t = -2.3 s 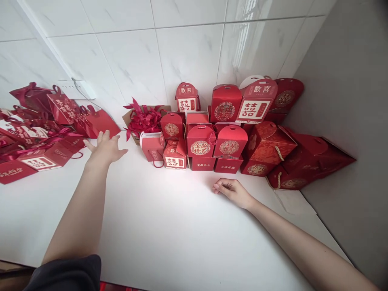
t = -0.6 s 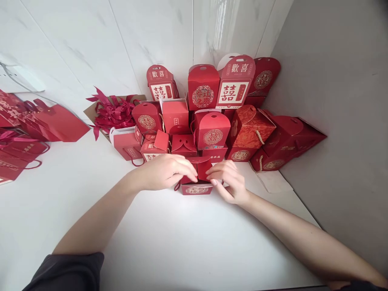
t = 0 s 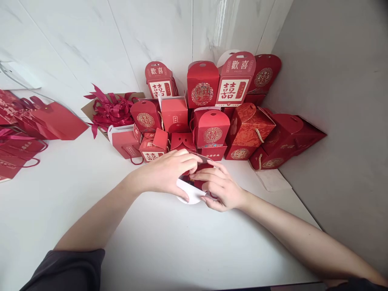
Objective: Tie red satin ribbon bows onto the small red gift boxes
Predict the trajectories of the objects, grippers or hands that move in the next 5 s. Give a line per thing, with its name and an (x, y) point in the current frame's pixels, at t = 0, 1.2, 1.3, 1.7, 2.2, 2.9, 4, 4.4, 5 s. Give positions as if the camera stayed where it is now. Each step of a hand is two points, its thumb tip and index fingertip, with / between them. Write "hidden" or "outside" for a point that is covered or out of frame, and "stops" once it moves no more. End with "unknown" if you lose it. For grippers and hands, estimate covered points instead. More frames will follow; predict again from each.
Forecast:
small red gift box with gold emblem and cord handles: (195, 182) (201, 175) (200, 174) (205, 173) (204, 183) (199, 178) (196, 175) stops
right hand: (202, 197)/(204, 194) (216, 175)/(217, 179) (217, 171)/(217, 175) (231, 163)/(220, 167) (217, 165)/(209, 165) (211, 175)/(207, 161) (208, 175)/(197, 173) stops

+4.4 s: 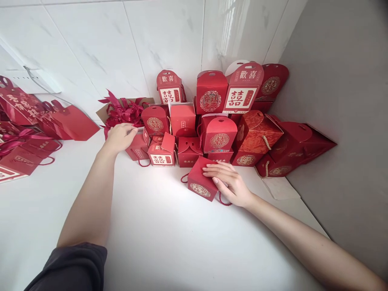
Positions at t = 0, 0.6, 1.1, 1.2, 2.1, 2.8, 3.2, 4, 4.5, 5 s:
small red gift box with gold emblem and cord handles: (204, 179) (203, 179) (209, 187) stops
red satin ribbon: hidden (103, 112) (195, 170) (198, 164) (207, 169) (195, 176) (205, 169) (205, 180) (194, 176) (199, 172)
right hand: (215, 179)/(204, 176) (215, 179)/(204, 177) (202, 169)/(197, 168) (202, 157)/(203, 158) (233, 131)/(234, 131) (222, 164)/(202, 150) (213, 161)/(199, 154) (228, 172)/(208, 176) (203, 188)/(204, 189) (218, 216)/(206, 230)

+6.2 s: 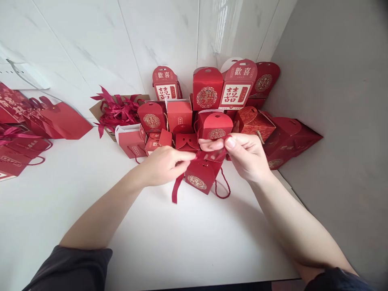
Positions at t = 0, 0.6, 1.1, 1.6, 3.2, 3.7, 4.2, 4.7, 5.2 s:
small red gift box with gold emblem and cord handles: (201, 175) (201, 175) (201, 175) (201, 175) (201, 175) (201, 175) (201, 175) (208, 169) (202, 175)
red satin ribbon: (191, 162) (199, 175) (196, 161) (198, 150) (220, 175) (201, 170) (201, 177) (325, 178) (250, 191)
left hand: (185, 162)/(186, 171) (195, 191)/(181, 199) (197, 169)/(193, 184) (181, 148)/(181, 162) (162, 206)/(158, 211) (207, 161)/(205, 179) (206, 160)/(198, 192) (209, 183)/(206, 148) (200, 174)/(205, 159)
right hand: (223, 141)/(209, 149) (201, 168)/(193, 172) (210, 154)/(203, 161) (260, 145)/(251, 142) (293, 144)/(298, 156) (209, 174)/(193, 170) (212, 171)/(207, 174) (344, 128)/(314, 137) (231, 167)/(242, 176)

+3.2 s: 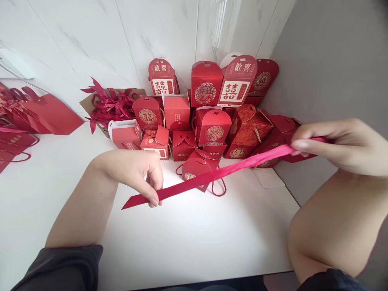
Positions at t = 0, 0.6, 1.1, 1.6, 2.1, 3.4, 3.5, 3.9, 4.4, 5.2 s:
red satin ribbon: (218, 174) (199, 169) (199, 176) (323, 178) (248, 190) (232, 193) (231, 194) (228, 190) (226, 186) (226, 182)
left hand: (158, 206)/(154, 211) (205, 159)/(203, 178) (204, 159)/(196, 191) (206, 182)/(203, 146) (197, 173)/(203, 158) (202, 172)/(192, 154) (201, 179)/(193, 156) (186, 172)/(195, 155) (186, 170)/(194, 153) (193, 156)/(183, 163)
right hand: (292, 143)/(295, 156) (208, 173)/(192, 169) (211, 169)/(205, 173) (345, 128)/(313, 137) (229, 166)/(240, 175) (202, 159)/(204, 163) (203, 159)/(206, 164) (204, 157)/(204, 161) (201, 154)/(199, 157) (199, 155)/(201, 158)

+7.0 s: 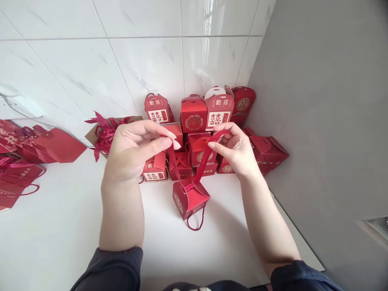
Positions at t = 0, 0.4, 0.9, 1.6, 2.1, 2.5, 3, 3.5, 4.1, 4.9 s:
small red gift box with gold emblem and cord handles: (190, 197) (188, 197) (188, 194) (192, 199) (193, 200) (193, 199) (195, 205) (198, 201) (202, 203) (200, 193)
red satin ribbon: (199, 171) (192, 165) (191, 168) (193, 168) (197, 167) (201, 167) (201, 169) (195, 168) (207, 169) (206, 163)
left hand: (174, 141)/(173, 138) (199, 145)/(201, 141) (197, 147)/(191, 136) (196, 214)/(200, 186) (199, 212)/(201, 190) (195, 205)/(200, 193) (200, 208)/(203, 205) (207, 196)/(205, 197) (211, 203)/(211, 199) (197, 184)/(202, 186)
right hand: (209, 143)/(215, 132) (198, 151)/(204, 130) (193, 156)/(196, 163) (197, 161)/(201, 167) (202, 157)/(206, 166) (206, 158)/(209, 165) (204, 156)/(211, 165) (197, 159)/(201, 166) (211, 152)/(218, 164) (214, 149)/(220, 162)

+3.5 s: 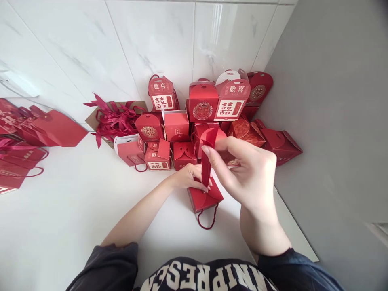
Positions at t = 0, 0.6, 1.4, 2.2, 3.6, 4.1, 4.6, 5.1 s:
small red gift box with gold emblem and cord handles: (204, 194) (210, 196) (207, 186) (207, 188) (206, 186) (206, 186) (206, 187) (209, 188)
red satin ribbon: (207, 162) (220, 163) (219, 156) (204, 157) (200, 167) (208, 168) (207, 169) (206, 173)
left hand: (211, 189)/(209, 189) (216, 195)/(216, 192) (201, 176)/(206, 178) (205, 180)/(208, 183) (208, 178)/(208, 182) (208, 178)/(209, 184) (205, 179)/(208, 182) (206, 182)/(208, 186)
right hand: (210, 151)/(214, 160) (226, 144)/(233, 159) (229, 142)/(235, 156) (207, 141)/(210, 154) (210, 176)/(211, 169) (215, 170)/(214, 173) (211, 173)/(208, 174) (204, 163)/(208, 167)

